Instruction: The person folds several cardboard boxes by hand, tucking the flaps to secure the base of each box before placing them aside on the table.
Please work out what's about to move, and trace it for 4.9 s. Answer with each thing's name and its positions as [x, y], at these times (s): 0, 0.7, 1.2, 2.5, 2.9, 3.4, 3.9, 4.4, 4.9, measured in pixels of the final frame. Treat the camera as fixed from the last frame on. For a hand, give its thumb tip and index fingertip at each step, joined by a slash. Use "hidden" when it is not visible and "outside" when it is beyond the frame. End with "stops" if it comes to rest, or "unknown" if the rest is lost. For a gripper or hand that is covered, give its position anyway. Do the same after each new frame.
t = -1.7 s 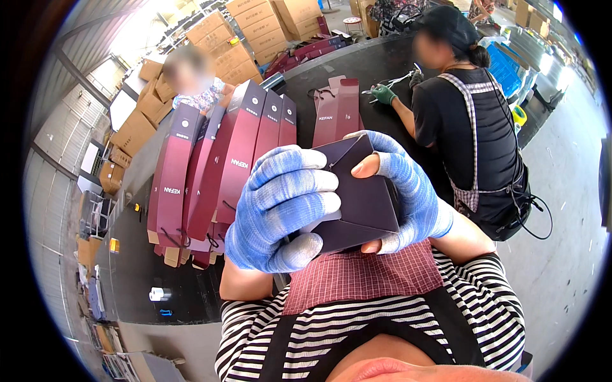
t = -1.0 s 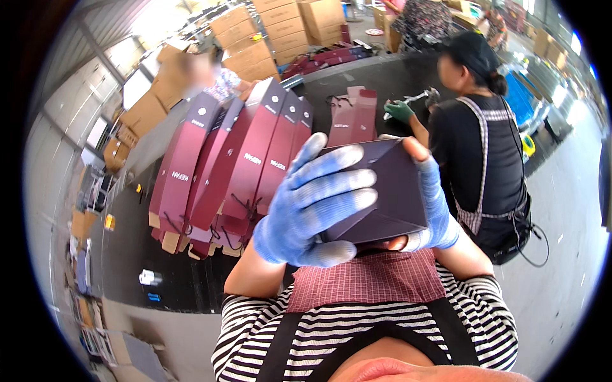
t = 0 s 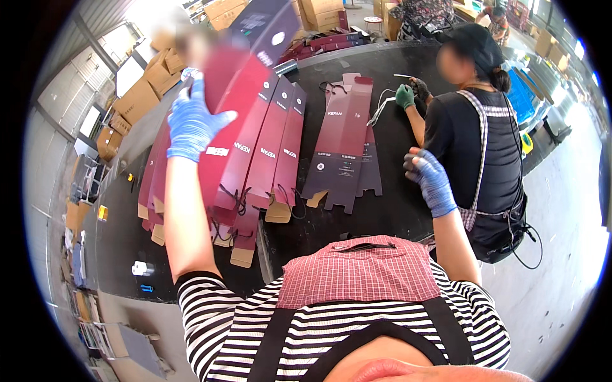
maroon and navy cardboard box: [232, 100] [206, 148] stops
maroon and navy cardboard box: [342, 138] [342, 138] [342, 130] [363, 150] [377, 160] [379, 161] [408, 164] [411, 164] [407, 169]
left hand: [228, 116]/[195, 74] [234, 140]/[227, 118] [310, 186]/[321, 167] [356, 154]/[283, 93] [352, 198]/[350, 96] [371, 203]/[295, 62] [387, 218]/[365, 84] [387, 215]/[375, 106] [390, 216]/[379, 106]
right hand: [415, 159]/[411, 150] [355, 197]/[359, 198] [365, 183]/[364, 183] [376, 186]/[370, 101] [385, 151]/[335, 99] [509, 159]/[449, 41] [484, 197]/[463, 31] [520, 255]/[466, 35] [451, 157]/[475, 37]

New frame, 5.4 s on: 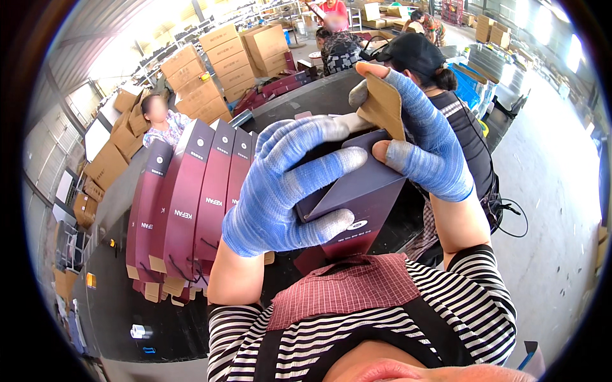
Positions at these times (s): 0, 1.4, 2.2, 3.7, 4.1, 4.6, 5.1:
maroon and navy cardboard box: [352, 181] [368, 192] [373, 182] [394, 171] [389, 184] [377, 182] [380, 185]
left hand: [343, 219]/[353, 151] [386, 219]/[382, 175] [392, 218]/[364, 153] [388, 218]/[389, 172] [393, 220]/[386, 169] [391, 224]/[369, 160] [392, 226]/[371, 163]
right hand: [377, 154]/[364, 67] [382, 159]/[366, 139] [392, 157]/[384, 139] [433, 126]/[389, 103] [402, 150]/[379, 133] [391, 161]/[383, 142] [392, 166]/[383, 148]

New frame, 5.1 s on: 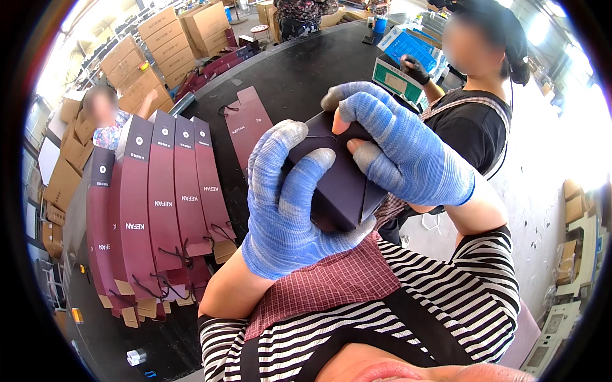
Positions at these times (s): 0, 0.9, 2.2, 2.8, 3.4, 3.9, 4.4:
maroon and navy cardboard box: [344, 174] [332, 156] [109, 217] [117, 237] stops
maroon and navy cardboard box: [247, 124] [247, 124] [247, 124] [210, 143] [260, 107] [241, 127] [272, 158]
left hand: [361, 215]/[331, 148] [343, 203]/[302, 129] [102, 201]/[80, 182] [157, 186]/[149, 164] [252, 144]/[247, 132] [246, 139]/[190, 100] [264, 194]/[259, 135]
right hand: [356, 147]/[344, 126] [389, 212]/[353, 86] [320, 183]/[318, 181] [298, 182]/[299, 184] [356, 74]/[340, 62] [278, 191]/[248, 82] [329, 161]/[282, 136]

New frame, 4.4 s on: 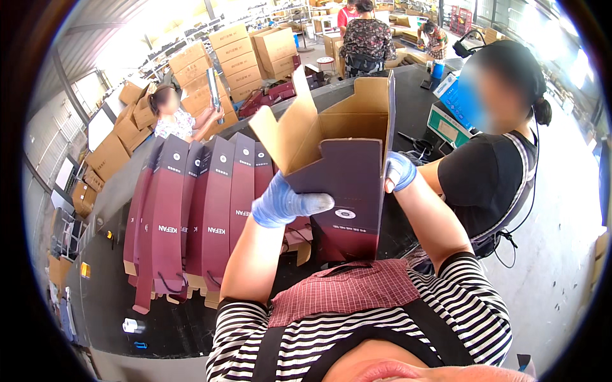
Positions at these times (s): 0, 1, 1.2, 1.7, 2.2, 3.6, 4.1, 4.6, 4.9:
maroon and navy cardboard box: [342, 177] [385, 180] [389, 185] [389, 186] [391, 195] [417, 208] [424, 209] [425, 211] [428, 215]
left hand: [329, 204]/[331, 159] [383, 221]/[354, 146] [384, 223]/[358, 150] [380, 226]/[360, 155] [387, 224]/[390, 140] [417, 229]/[423, 175] [424, 235]/[407, 149] [427, 243]/[425, 180] [432, 246]/[430, 183]
right hand: [382, 191]/[347, 164] [404, 179]/[401, 114] [412, 177]/[412, 120] [421, 169]/[425, 123] [419, 176]/[405, 119] [422, 167]/[424, 162] [437, 172]/[440, 160] [443, 183]/[443, 169] [446, 186]/[444, 170]

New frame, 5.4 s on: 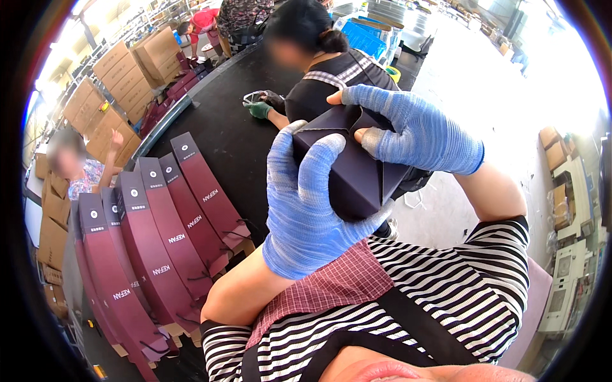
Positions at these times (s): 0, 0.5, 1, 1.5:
maroon and navy cardboard box: [356, 164] [355, 167] [350, 165] [324, 154]
left hand: [374, 201]/[341, 137] [374, 203]/[340, 141] [367, 205]/[333, 142] [347, 204]/[258, 129]
right hand: [362, 132]/[342, 101] [362, 130]/[325, 101] [350, 137]/[317, 105] [389, 173]/[335, 90]

